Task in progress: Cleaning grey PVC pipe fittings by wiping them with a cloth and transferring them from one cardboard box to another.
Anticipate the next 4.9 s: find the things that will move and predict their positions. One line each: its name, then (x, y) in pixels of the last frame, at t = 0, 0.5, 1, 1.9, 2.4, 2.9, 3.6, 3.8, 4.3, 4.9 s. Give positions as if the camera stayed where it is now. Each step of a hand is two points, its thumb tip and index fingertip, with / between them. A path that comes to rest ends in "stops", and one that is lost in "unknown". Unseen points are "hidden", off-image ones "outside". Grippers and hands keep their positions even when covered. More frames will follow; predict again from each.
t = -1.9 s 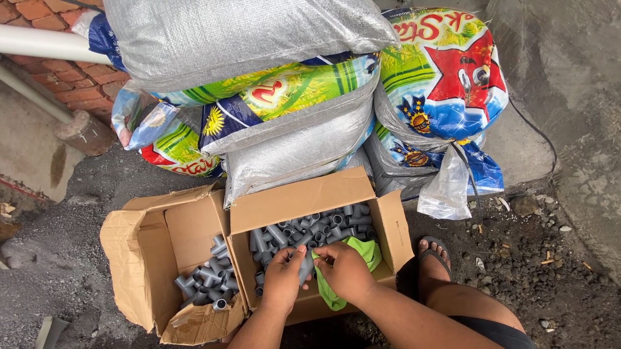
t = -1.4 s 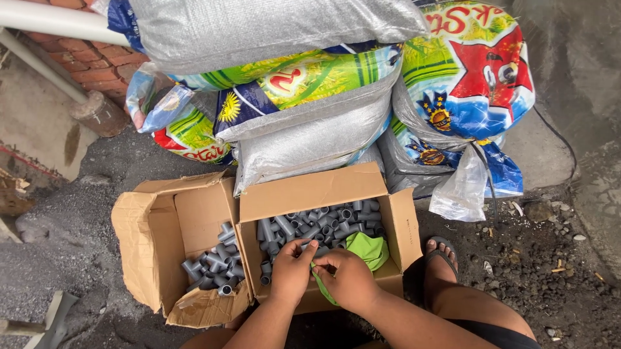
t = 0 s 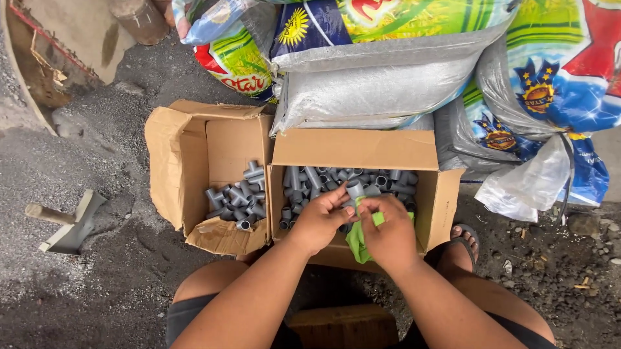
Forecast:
grey PVC tee fitting: (355, 195) (351, 195) (352, 195) (337, 210) (342, 209) (341, 203) (342, 202) (344, 202) (347, 207) (344, 198)
green cloth: (362, 236) (358, 231) (365, 229) (381, 224) (370, 232) (383, 224) (369, 227) (385, 223) (372, 231) (386, 221)
left hand: (347, 210)/(344, 184) (342, 205)/(337, 178) (342, 205)/(339, 181) (340, 199)/(340, 201) (354, 223)/(350, 187) (354, 209)/(341, 184) (351, 208)/(344, 185) (349, 213)/(341, 182) (355, 222)/(349, 190) (348, 216)/(338, 182)
right hand: (362, 208)/(362, 204) (364, 203)/(364, 201) (372, 198)/(371, 195) (351, 212)/(351, 209) (359, 205)/(363, 223) (354, 203)/(349, 197) (361, 204)/(368, 200) (354, 210)/(359, 202) (361, 209)/(359, 204) (353, 219)/(354, 199)

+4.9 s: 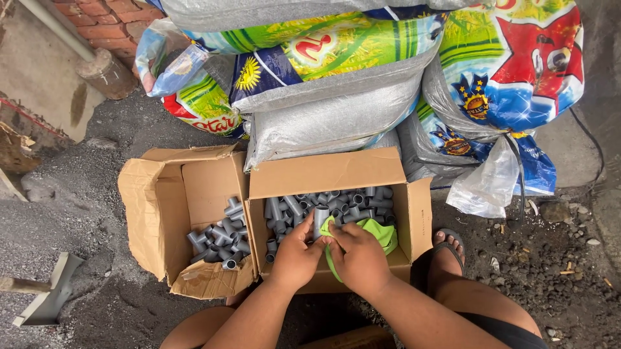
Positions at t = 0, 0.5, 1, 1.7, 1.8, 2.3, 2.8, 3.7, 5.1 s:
grey PVC tee fitting: (320, 222) (326, 225) (321, 221) (313, 231) (315, 231) (324, 231) (313, 240) (325, 237) (329, 238)
green cloth: (364, 238) (345, 250) (369, 235) (370, 235) (370, 237) (350, 241) (373, 237) (350, 255) (379, 238)
left hand: (326, 239)/(313, 207) (331, 242)/(319, 210) (328, 235)/(314, 209) (322, 226)/(327, 220) (315, 224)/(325, 240) (326, 236)/(323, 220) (326, 240)/(319, 226) (330, 247)/(330, 226) (333, 244)/(334, 221)
right hand: (332, 242)/(330, 222) (344, 228)/(343, 220) (335, 242)/(331, 222) (328, 244)/(324, 232) (328, 244)/(325, 229) (342, 225)/(337, 216) (329, 241)/(323, 233) (341, 226)/(344, 226) (333, 254)/(334, 235)

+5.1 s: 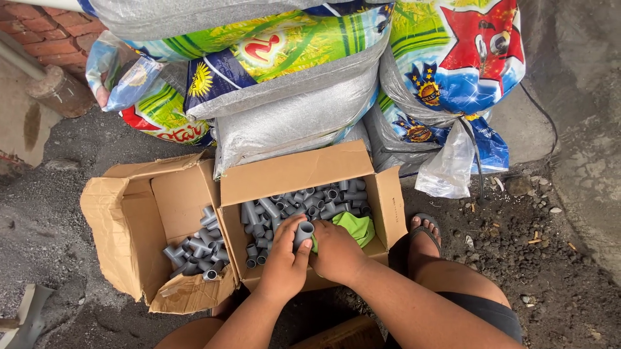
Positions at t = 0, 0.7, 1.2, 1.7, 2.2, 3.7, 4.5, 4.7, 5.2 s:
grey PVC tee fitting: (303, 236) (311, 243) (307, 236) (290, 223) (293, 220) (305, 225) (304, 229) (303, 226) (305, 236)
green cloth: (352, 230) (353, 229) (354, 229) (346, 234) (339, 240) (335, 238) (335, 238) (348, 233) (344, 234)
left hand: (306, 241)/(306, 218) (315, 254)/(319, 229) (312, 242)/(306, 221) (289, 226)/(277, 218) (297, 228)/(283, 235) (305, 229)/(308, 227) (296, 230)/(303, 225) (292, 232)/(298, 223) (299, 232)/(304, 227)
right hand: (308, 250)/(308, 232) (317, 248)/(319, 250) (321, 247)/(320, 246) (315, 230)/(306, 215) (308, 232)/(308, 219) (320, 232)/(318, 223) (315, 231)/(312, 224) (306, 248)/(298, 237) (313, 236)/(308, 227)

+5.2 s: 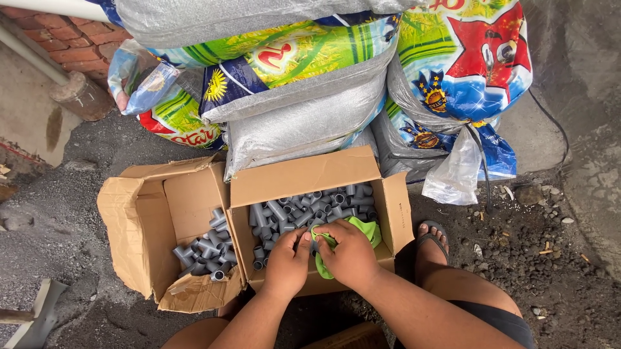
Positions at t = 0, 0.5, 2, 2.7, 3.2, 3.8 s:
grey PVC tee fitting: (312, 238) (311, 228) (301, 226) (306, 230) (300, 230) (299, 227)
left hand: (307, 234)/(312, 230) (310, 237)/(310, 224) (304, 238)/(304, 225) stops
right hand: (320, 238)/(315, 230) (322, 238)/(321, 230) (316, 242)/(313, 235) (315, 251)/(309, 242) (316, 241)/(313, 235) (314, 246)/(310, 240)

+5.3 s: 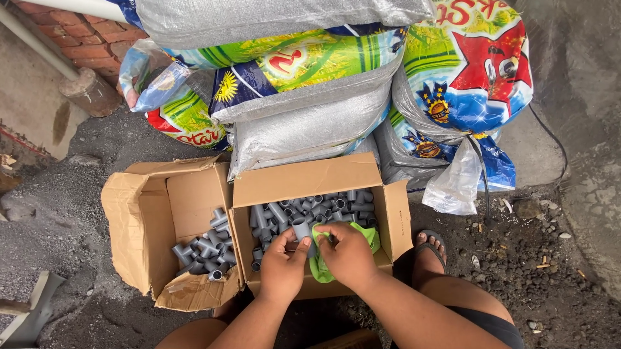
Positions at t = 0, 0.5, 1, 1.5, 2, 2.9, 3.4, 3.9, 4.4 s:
green cloth: (340, 250) (343, 247) (354, 243) (339, 254) (353, 243) (344, 251) (334, 258) (350, 246) (334, 260)
right hand: (320, 237)/(317, 230) (317, 241)/(314, 234) (315, 249)/(310, 242) (323, 236)/(321, 229) (315, 245)/(314, 236) (315, 241)/(312, 235) (323, 234)/(320, 230) (311, 248)/(309, 246) (318, 239)/(315, 234)

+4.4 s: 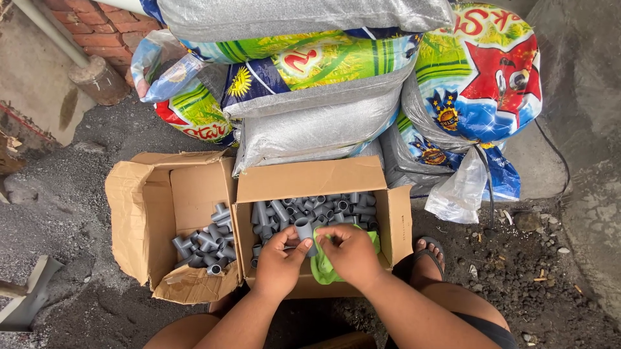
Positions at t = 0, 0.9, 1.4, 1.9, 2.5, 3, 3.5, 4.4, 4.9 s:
green cloth: (335, 260) (352, 243) (347, 249) (332, 257) (339, 255) (358, 244) (359, 243) (361, 241) (357, 244)
right hand: (320, 238)/(317, 232) (315, 245)/(312, 231) (317, 241)/(318, 235) (331, 225)/(330, 215) (319, 236)/(320, 228) (308, 248)/(312, 216) (301, 254)/(315, 217) (309, 249)/(319, 211) (305, 258)/(313, 218)

